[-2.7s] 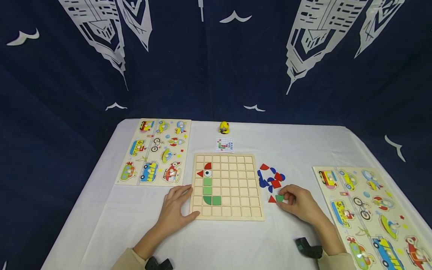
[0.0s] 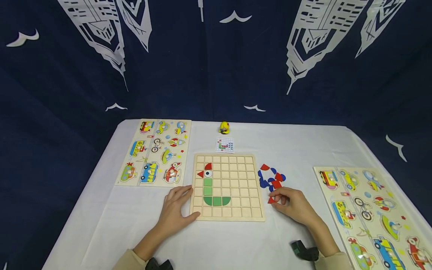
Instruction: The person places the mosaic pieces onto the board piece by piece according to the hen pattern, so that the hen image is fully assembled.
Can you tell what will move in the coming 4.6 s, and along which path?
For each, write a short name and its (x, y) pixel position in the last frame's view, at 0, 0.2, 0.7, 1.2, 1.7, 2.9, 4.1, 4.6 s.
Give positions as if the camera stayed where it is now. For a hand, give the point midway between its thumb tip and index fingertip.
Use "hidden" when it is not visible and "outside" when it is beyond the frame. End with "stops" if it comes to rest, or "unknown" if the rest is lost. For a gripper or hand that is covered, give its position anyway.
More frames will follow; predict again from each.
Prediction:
red triangle piece: (271, 200) (272, 200) (225, 209) (218, 212) stops
red quarter-circle piece: (265, 167) (265, 167) (265, 167) (265, 167) (265, 167) (265, 167) (258, 167) (219, 187)
right hand: (277, 201) (276, 201) (231, 209) (224, 213) (223, 213) (273, 167) (262, 169) (225, 189)

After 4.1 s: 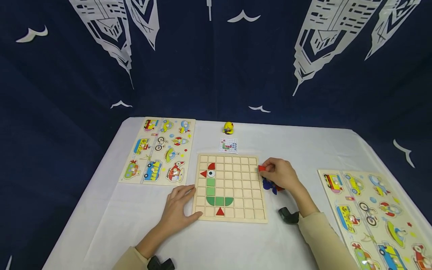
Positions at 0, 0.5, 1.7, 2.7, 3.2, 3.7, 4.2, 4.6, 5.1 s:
red quarter-circle piece: (262, 168) (223, 188) (220, 191) stops
red square piece: (281, 187) (281, 187) (279, 186) (264, 183) (230, 191) stops
right hand: (266, 171) (228, 190) (285, 186) (270, 186) (237, 192) (238, 191) (280, 173) (284, 176) (286, 177)

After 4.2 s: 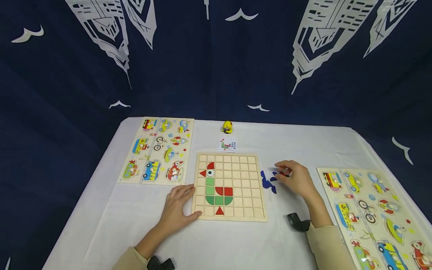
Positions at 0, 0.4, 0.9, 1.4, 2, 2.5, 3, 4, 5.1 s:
red quarter-circle piece: (282, 176) (282, 175) (283, 176) (283, 176) (264, 176) (240, 189) (237, 191) stops
right hand: (280, 172) (283, 175) (286, 176) (288, 177) (269, 178) (245, 191) (243, 193) (253, 194) (280, 188)

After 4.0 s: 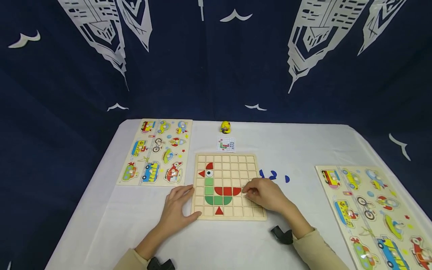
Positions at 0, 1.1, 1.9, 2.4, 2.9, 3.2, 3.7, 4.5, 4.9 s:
blue semicircle piece: hidden (274, 186) (237, 181) stops
blue semicircle piece: (287, 178) (287, 178) (287, 178) (287, 178) (287, 178) (287, 179) (287, 180) (280, 179) (274, 173)
right hand: (252, 193) (279, 187) (241, 183) (258, 178) (293, 177) (292, 178) (290, 180) (286, 179) (277, 175)

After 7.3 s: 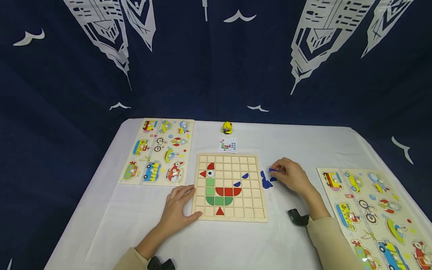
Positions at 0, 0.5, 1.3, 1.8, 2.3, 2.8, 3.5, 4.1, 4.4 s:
blue semicircle piece: (273, 170) (253, 176) stops
blue semicircle piece: (273, 179) (273, 179) (273, 179) (271, 174) (260, 175) (245, 184) stops
right hand: (276, 172) (261, 174) (281, 181) (276, 175) (263, 177) (253, 182) (252, 186) (264, 179) (271, 175)

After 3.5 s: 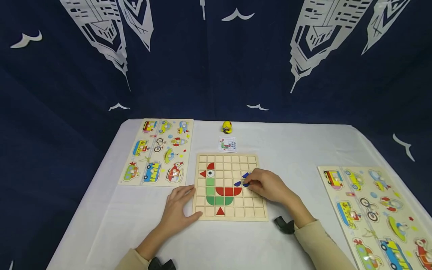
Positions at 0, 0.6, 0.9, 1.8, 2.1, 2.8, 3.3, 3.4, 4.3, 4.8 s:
blue semicircle piece: hidden hidden (263, 173) (257, 180) stops
blue semicircle piece: (270, 183) (270, 183) (270, 183) (270, 183) (270, 183) (270, 183) (270, 183) (269, 183) (248, 192) (247, 191)
right hand: (252, 185) (264, 178) (271, 174) (261, 182) (262, 183) (258, 182) (277, 184) (276, 184) (255, 191) (255, 188)

